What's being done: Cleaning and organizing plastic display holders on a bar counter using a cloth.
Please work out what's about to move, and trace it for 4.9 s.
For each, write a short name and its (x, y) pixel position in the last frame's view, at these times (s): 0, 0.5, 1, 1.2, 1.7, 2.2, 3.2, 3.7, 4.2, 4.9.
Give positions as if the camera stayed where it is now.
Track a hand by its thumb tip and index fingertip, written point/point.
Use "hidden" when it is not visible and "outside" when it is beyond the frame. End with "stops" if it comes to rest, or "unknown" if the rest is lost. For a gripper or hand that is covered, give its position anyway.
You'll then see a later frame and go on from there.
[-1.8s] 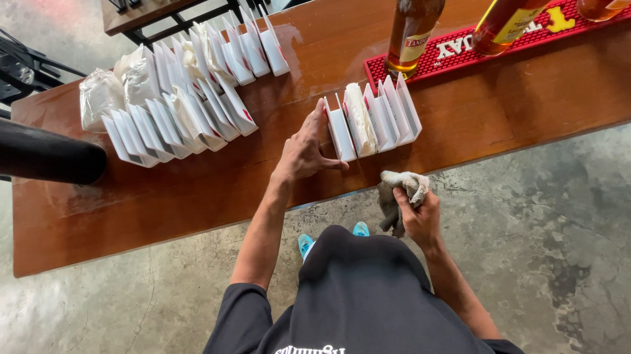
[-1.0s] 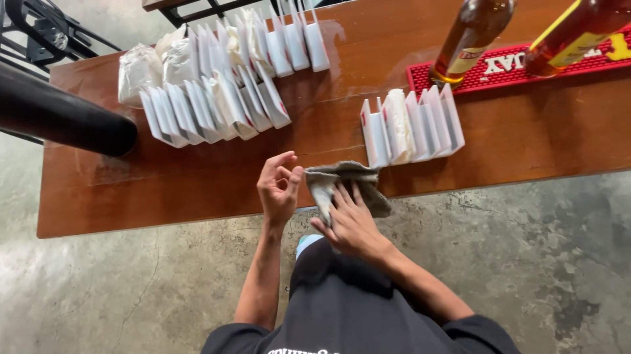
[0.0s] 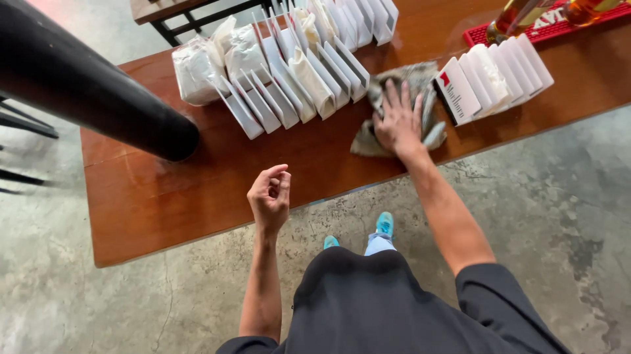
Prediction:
grey-beige cleaning cloth: (399, 110) (404, 115) (401, 157) (387, 166) (359, 204) (347, 179) (379, 141) (363, 148) (363, 160) (370, 194)
white Marlboro plastic holder: (350, 71) (350, 71) (350, 71) (350, 71) (350, 71) (364, 78) (399, 120) (396, 138) (406, 151) (425, 162)
left hand: (286, 173)/(285, 167) (284, 176)/(282, 169) (341, 189)/(348, 179) (379, 189)/(389, 183) (383, 215)/(383, 209) (350, 183)/(360, 173) (404, 167)/(410, 153) (382, 162)/(374, 143) (385, 166)/(382, 142) (388, 213)/(396, 185)
right hand: (375, 115)/(383, 92) (373, 100)/(379, 85) (383, 182)/(387, 159) (396, 175)/(383, 173) (373, 88)/(377, 64) (380, 87)/(384, 89) (397, 168)/(402, 160) (409, 159)/(411, 167) (434, 149)/(432, 156) (429, 176)/(445, 132)

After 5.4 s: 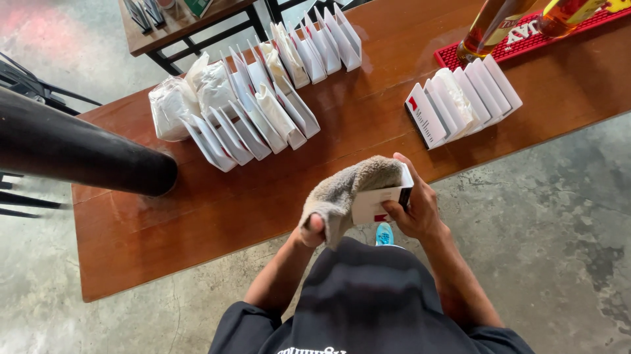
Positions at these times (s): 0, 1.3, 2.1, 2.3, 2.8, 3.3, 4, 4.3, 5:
grey-beige cleaning cloth: (340, 195) (343, 189) (385, 234) (324, 180) (348, 136) (361, 161) (356, 117) (381, 184) (354, 147)
white Marlboro plastic holder: (383, 197) (392, 190) (460, 137) (430, 141) (385, 168) (389, 174) (376, 157) (400, 125) (387, 140)
left hand: (317, 225)/(357, 193) (327, 199)/(374, 169) (369, 261)/(402, 231) (325, 243)/(330, 232) (340, 169)/(353, 149) (342, 182)/(350, 175) (347, 167)/(355, 144) (365, 204)/(370, 196) (380, 163)/(380, 141)
right hand: (383, 198)/(401, 155) (394, 193)/(418, 148) (495, 143)/(499, 104) (465, 128)/(453, 101) (405, 147)/(385, 133) (410, 149)/(401, 126) (393, 136)/(386, 118) (420, 110)/(406, 100) (385, 144)/(413, 109)

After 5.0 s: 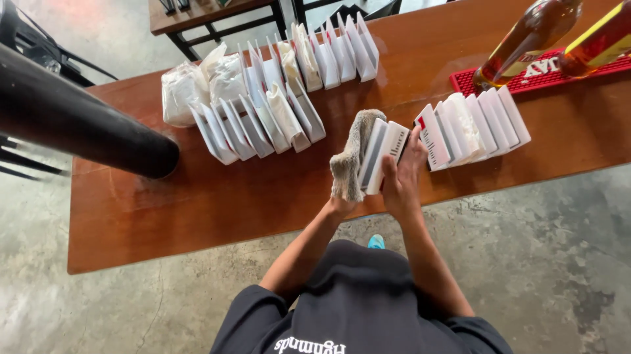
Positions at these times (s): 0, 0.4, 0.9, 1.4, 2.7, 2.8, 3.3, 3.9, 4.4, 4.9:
grey-beige cleaning cloth: (352, 157) (386, 169) (347, 171) (338, 206) (305, 225) (305, 226) (293, 226) (292, 215) (288, 192) (275, 216)
white Marlboro plastic holder: (385, 156) (422, 156) (370, 174) (400, 140) (392, 139) (391, 139) (385, 143) stops
white Marlboro plastic holder: (308, 115) (308, 115) (308, 115) (308, 115) (308, 115) (308, 115) (308, 115) (325, 112) (312, 186) (298, 210)
left hand: (376, 177)/(379, 154) (402, 186)/(403, 159) (348, 162)/(363, 159) (349, 202)/(349, 196) (308, 217)/(317, 213) (307, 218)/(318, 212) (293, 220)/(304, 221) (304, 195)/(309, 191) (301, 210)/(317, 210) (281, 223)/(299, 213)
right hand: (382, 160)/(415, 128) (428, 169)/(421, 135) (367, 184)/(373, 165) (403, 146)/(420, 139) (397, 140)/(405, 133) (394, 139)/(402, 132) (319, 137)/(326, 120) (332, 130)/(337, 133) (303, 216)/(310, 202) (283, 236)/(294, 214)

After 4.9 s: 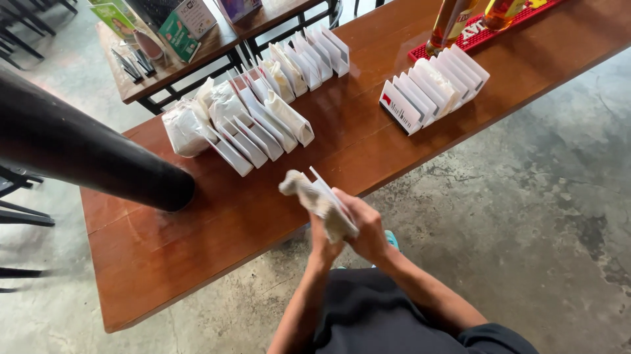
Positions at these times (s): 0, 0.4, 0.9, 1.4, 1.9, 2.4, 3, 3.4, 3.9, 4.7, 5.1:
grey-beige cleaning cloth: (317, 205) (326, 216) (335, 233) (325, 239) (331, 252) (322, 240) (300, 251) (298, 215) (310, 188) (332, 190) (378, 275)
white Marlboro plastic holder: (333, 197) (329, 187) (351, 224) (347, 213) (337, 222) (341, 225) (358, 198) (349, 229) (342, 232) (345, 226) (361, 187)
left hand: (327, 206)/(336, 198) (365, 243)/(351, 207) (340, 243)/(335, 219) (341, 239)/(339, 224) (343, 257)/(350, 240) (319, 245)/(320, 229) (336, 286)/(334, 254) (329, 247)/(316, 209) (310, 223)/(319, 203) (324, 236)/(332, 232) (381, 295)/(394, 286)
right hand: (334, 214)/(340, 188) (340, 206)/(343, 182) (348, 215)/(353, 207) (367, 229)/(353, 197) (360, 230)/(352, 210) (347, 225)/(350, 204) (391, 177)/(369, 176) (362, 198)/(341, 208) (347, 205)/(339, 209) (350, 195)/(338, 200) (384, 164)/(365, 175)

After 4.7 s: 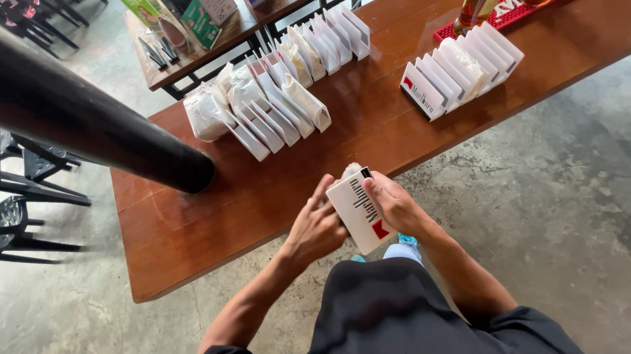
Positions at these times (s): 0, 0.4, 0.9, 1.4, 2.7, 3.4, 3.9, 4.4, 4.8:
grey-beige cleaning cloth: (350, 173) (392, 261) (342, 232) (341, 209) (381, 130) (380, 122) (427, 134) (417, 116) (451, 118)
white Marlboro plastic holder: (361, 210) (380, 171) (407, 159) (364, 197) (446, 114) (441, 124) (438, 93) (399, 129) (389, 137)
left hand: (339, 219)/(348, 216) (395, 281)/(408, 272) (328, 219)/(348, 209) (339, 223)/(361, 208) (404, 147)/(392, 134) (372, 123)/(375, 118) (404, 104)/(395, 90) (378, 120)/(400, 109) (377, 129)/(386, 127)
right hand: (368, 178)/(355, 184) (404, 147)/(384, 159) (444, 140)/(418, 138) (373, 182)/(380, 168) (461, 127)/(451, 98) (456, 136)/(451, 115) (471, 93)/(466, 81) (421, 142)/(427, 110) (473, 114)/(463, 103)

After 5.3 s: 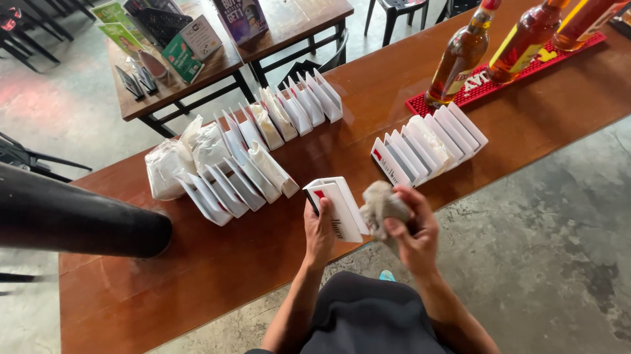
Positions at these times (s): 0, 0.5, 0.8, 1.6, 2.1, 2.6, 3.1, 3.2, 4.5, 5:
grey-beige cleaning cloth: (385, 210) (350, 183) (358, 176) (379, 228) (372, 234) (371, 225) (377, 214) (394, 200) (336, 239) (366, 219)
white Marlboro plastic holder: (337, 207) (327, 206) (349, 208) (335, 195) (366, 182) (335, 182) (323, 167) (336, 176) (317, 282) (292, 263)
left hand: (324, 203)/(334, 192) (328, 208)/(330, 192) (348, 206)/(341, 188) (316, 198)/(328, 186) (352, 185)/(353, 169) (322, 186)/(332, 180) (302, 160)/(330, 151) (314, 158)/(344, 161) (327, 253)/(331, 269) (297, 235)/(310, 250)
right hand: (382, 218)/(388, 193) (359, 225)/(356, 201) (375, 235)/(363, 213) (371, 248)/(377, 209) (355, 255)/(359, 209) (359, 245)/(360, 213) (362, 233)/(357, 220) (383, 209)/(373, 195) (340, 289)/(323, 270) (351, 240)/(350, 227)

